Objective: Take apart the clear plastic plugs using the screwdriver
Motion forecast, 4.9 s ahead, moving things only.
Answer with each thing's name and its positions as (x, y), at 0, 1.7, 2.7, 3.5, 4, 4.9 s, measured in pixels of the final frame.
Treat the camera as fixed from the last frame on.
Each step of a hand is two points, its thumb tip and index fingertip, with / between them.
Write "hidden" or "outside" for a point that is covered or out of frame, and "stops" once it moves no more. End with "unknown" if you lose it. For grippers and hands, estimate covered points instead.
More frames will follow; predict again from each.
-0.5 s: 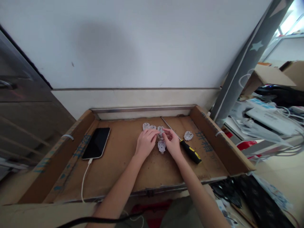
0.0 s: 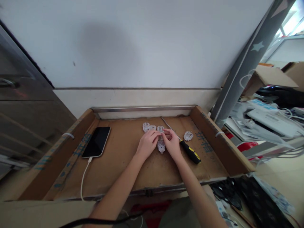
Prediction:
left hand: (158, 136)/(162, 135) (157, 141)/(159, 140) (158, 135)/(160, 130) (160, 138)/(160, 137) (159, 134)/(161, 133) (159, 134)/(160, 133)

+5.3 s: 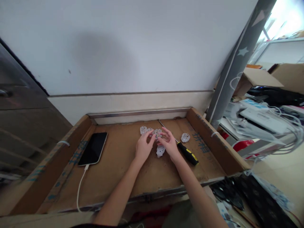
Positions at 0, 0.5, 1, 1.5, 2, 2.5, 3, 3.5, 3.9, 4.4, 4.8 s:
clear plastic plug base with metal pins: (158, 134) (158, 134) (169, 134) (167, 135) (168, 134) (163, 138) (160, 138) (158, 138) (157, 137) stops
clear plastic plug cover: (161, 151) (161, 151) (160, 149) (162, 148) (157, 139) (156, 139) (154, 138) (154, 136) (155, 136) (155, 136) (157, 134)
left hand: (154, 135)/(154, 131) (154, 137)/(155, 133) (161, 150)/(163, 150) (166, 156)/(163, 143) (162, 145)/(157, 131) (157, 145)/(157, 129) (157, 143)/(154, 128) (157, 143)/(154, 127) (156, 143)/(154, 128) (157, 143)/(153, 127) (154, 140)/(153, 128)
right hand: (160, 136)/(161, 128) (160, 135)/(157, 133) (172, 130)/(166, 130) (172, 130)/(166, 131) (171, 131)/(166, 131) (161, 136)/(160, 135) (157, 138)/(158, 135) (156, 139)/(158, 133) (156, 140)/(157, 134) (157, 139)/(157, 134) (157, 137)/(159, 131)

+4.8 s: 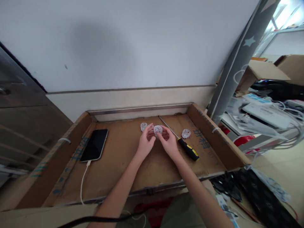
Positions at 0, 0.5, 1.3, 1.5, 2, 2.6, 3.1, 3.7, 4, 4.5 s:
black and yellow screwdriver: (183, 144) (183, 144) (183, 144) (183, 144) (183, 144) (183, 144) (183, 144) (183, 145) (189, 150) (199, 164)
clear plastic plug base with metal pins: (158, 131) (157, 131) (157, 130) (157, 130) (157, 130) (158, 131) (158, 135) (147, 128) (146, 129) (145, 130)
clear plastic plug cover: (158, 130) (157, 129) (157, 129) (157, 128) (157, 129) (158, 129) (158, 134) (148, 127) (146, 128) (146, 129)
left hand: (155, 136)/(153, 124) (155, 132)/(155, 129) (156, 135)/(156, 128) (155, 133)/(155, 128) (155, 132)/(156, 129) (154, 132)/(155, 131) (154, 131)/(155, 135) (144, 128)/(146, 129) (143, 129)/(143, 128) (143, 130)/(145, 125)
right hand: (158, 133)/(159, 127) (160, 132)/(159, 128) (160, 132)/(159, 128) (161, 130)/(158, 130) (162, 130)/(158, 130) (162, 129)/(159, 130) (161, 131)/(158, 134) (181, 156)/(183, 146) (194, 158)/(197, 146) (237, 156)/(234, 155)

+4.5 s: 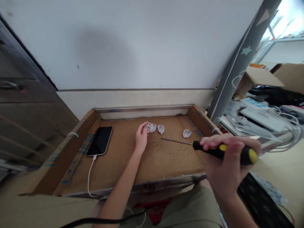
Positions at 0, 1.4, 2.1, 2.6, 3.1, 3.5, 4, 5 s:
black and yellow screwdriver: (202, 146) (220, 156) (220, 156) (206, 130) (209, 124) (208, 125) (205, 125) (198, 113)
clear plastic plug base with metal pins: (149, 128) (167, 147) stops
clear plastic plug cover: (149, 127) (167, 145) stops
left hand: (146, 128)/(148, 123) (168, 141)/(167, 140) stops
right hand: (233, 144)/(230, 144) outside/(283, 164) (296, 174)/(288, 170) (258, 91)/(250, 104) (254, 85)/(251, 99) (240, 90)/(242, 100) (232, 95)/(234, 105) (223, 77)/(220, 88)

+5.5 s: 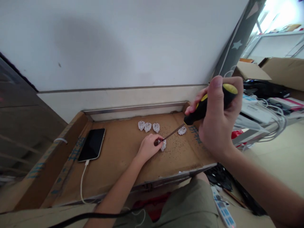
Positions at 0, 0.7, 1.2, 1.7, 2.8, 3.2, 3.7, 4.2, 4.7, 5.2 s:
black and yellow screwdriver: (192, 118) (178, 112) (180, 109) (187, 111) (173, 108) (175, 108) (174, 110) (176, 108) (174, 109) (172, 109)
right hand: (216, 81)/(213, 92) (172, 101)/(180, 79) (174, 100)/(183, 88) (185, 102)/(207, 91) (162, 101)/(171, 89) (172, 100)/(170, 90) (171, 109)/(165, 93) (181, 103)/(169, 93) (177, 103)/(167, 91) (171, 98)/(174, 89)

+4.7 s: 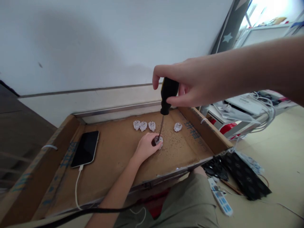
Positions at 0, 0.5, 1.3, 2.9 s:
right hand: (168, 101)/(157, 89) (160, 96)/(164, 86) (167, 103)/(161, 91) (164, 107)/(165, 89)

